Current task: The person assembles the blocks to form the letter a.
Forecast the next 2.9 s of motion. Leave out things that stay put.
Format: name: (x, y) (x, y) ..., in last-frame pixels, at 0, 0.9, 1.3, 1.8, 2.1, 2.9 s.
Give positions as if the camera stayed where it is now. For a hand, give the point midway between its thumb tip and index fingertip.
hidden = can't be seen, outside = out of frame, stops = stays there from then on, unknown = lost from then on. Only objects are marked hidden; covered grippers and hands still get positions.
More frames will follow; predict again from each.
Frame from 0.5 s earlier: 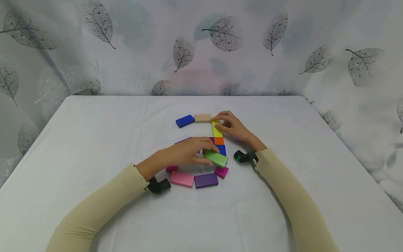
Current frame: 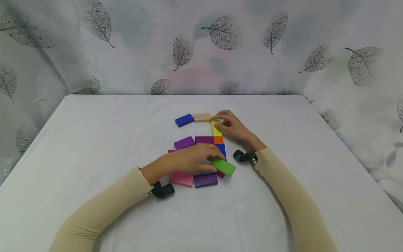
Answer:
light green block: (224, 167) (234, 177) (236, 179) (239, 181) (236, 181) (235, 180)
left hand: (222, 167) (233, 177) (235, 178) (237, 181) (235, 181) (234, 178)

